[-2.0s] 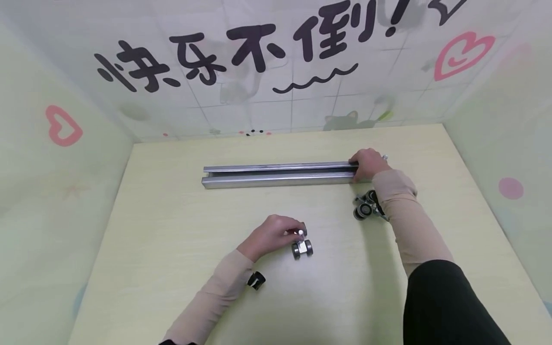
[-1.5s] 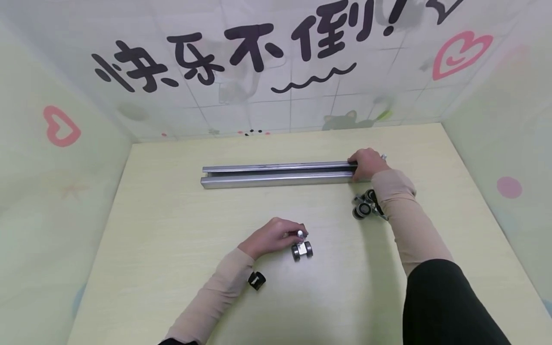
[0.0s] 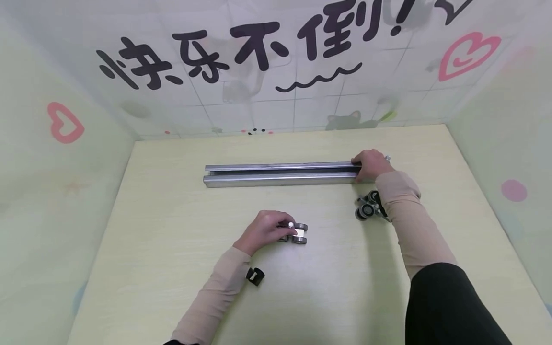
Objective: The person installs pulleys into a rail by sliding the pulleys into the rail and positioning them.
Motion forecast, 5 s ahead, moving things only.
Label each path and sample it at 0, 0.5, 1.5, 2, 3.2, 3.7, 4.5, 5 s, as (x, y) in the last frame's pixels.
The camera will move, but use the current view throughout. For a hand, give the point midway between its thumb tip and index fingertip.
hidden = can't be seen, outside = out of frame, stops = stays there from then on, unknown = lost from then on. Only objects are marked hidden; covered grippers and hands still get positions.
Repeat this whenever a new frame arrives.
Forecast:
four-wheel metal pulley with bolt: (293, 232) (293, 233) (292, 231) (279, 220) (228, 204) (209, 199) (187, 195) (182, 186)
left hand: (288, 229) (287, 230) (283, 229) (269, 217) (217, 197) (198, 192) (175, 187) (171, 178)

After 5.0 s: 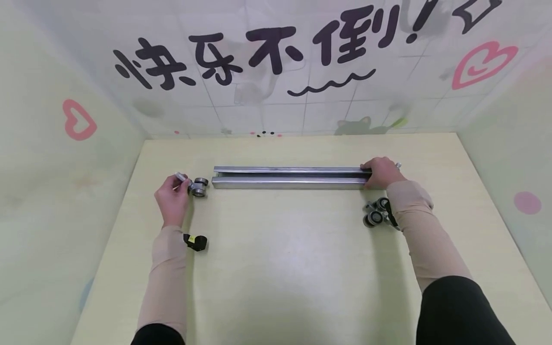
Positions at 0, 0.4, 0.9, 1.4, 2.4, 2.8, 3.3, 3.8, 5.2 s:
four-wheel metal pulley with bolt: (191, 186) (192, 181) (196, 176) (200, 174) (206, 173) (209, 172) (211, 172) (212, 172) (222, 172)
left hand: (180, 178) (181, 172) (185, 167) (190, 165) (198, 166) (201, 166) (202, 167) (205, 168) (215, 168)

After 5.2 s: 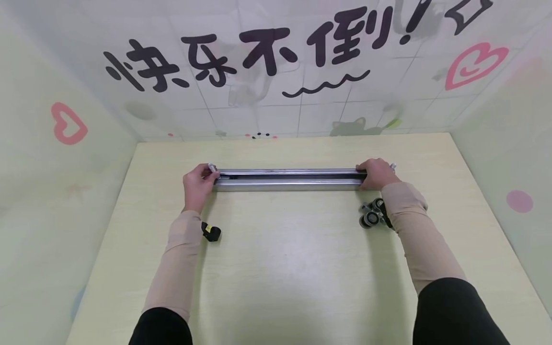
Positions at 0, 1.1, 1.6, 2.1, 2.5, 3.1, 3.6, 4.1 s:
four-wheel metal pulley with bolt: (216, 174) (224, 173) stops
left hand: (209, 170) (217, 170) (221, 171) (221, 171) (217, 173) (219, 177) stops
right hand: (350, 178) (351, 178) (350, 178) (351, 178) (350, 178) (350, 179) (330, 175) (253, 165)

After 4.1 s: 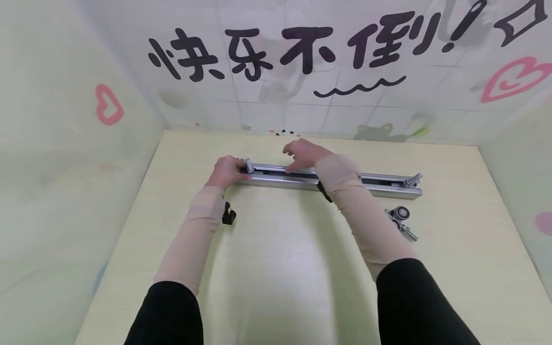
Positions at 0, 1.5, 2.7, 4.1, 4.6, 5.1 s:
four-wheel metal pulley with bolt: (250, 169) (246, 170) (254, 170) (277, 171) (286, 172) (297, 172)
right hand: (279, 162) (239, 167) (249, 168) (274, 170) (282, 170) (292, 171)

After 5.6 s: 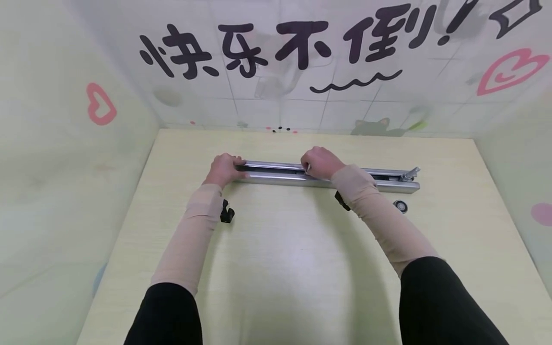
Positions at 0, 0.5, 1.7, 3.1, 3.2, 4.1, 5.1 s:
four-wheel metal pulley with bolt: (307, 171) (310, 171) (322, 172) stops
left hand: (240, 168) (240, 168) (240, 168) (241, 169) (241, 169) (241, 167) (400, 219)
right hand: (302, 170) (305, 170) (315, 172) (405, 178) (402, 179) stops

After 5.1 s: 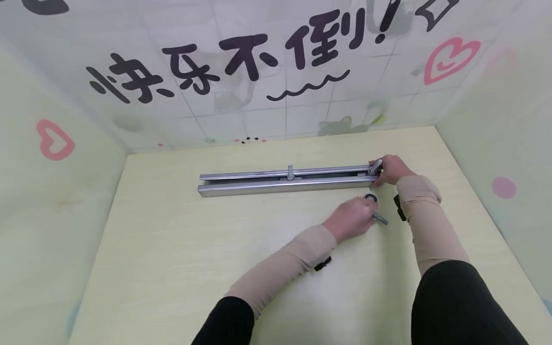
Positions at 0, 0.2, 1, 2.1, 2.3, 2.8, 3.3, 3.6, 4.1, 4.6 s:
four-wheel metal pulley with bolt: (372, 206) (366, 206) (365, 204) (365, 201) (362, 202) (356, 202) (357, 202) (350, 199) (337, 202) (333, 207)
left hand: (365, 212) (375, 222) (372, 215) (359, 205) (354, 201) (353, 200) (352, 199) (343, 197) (331, 198) (327, 202)

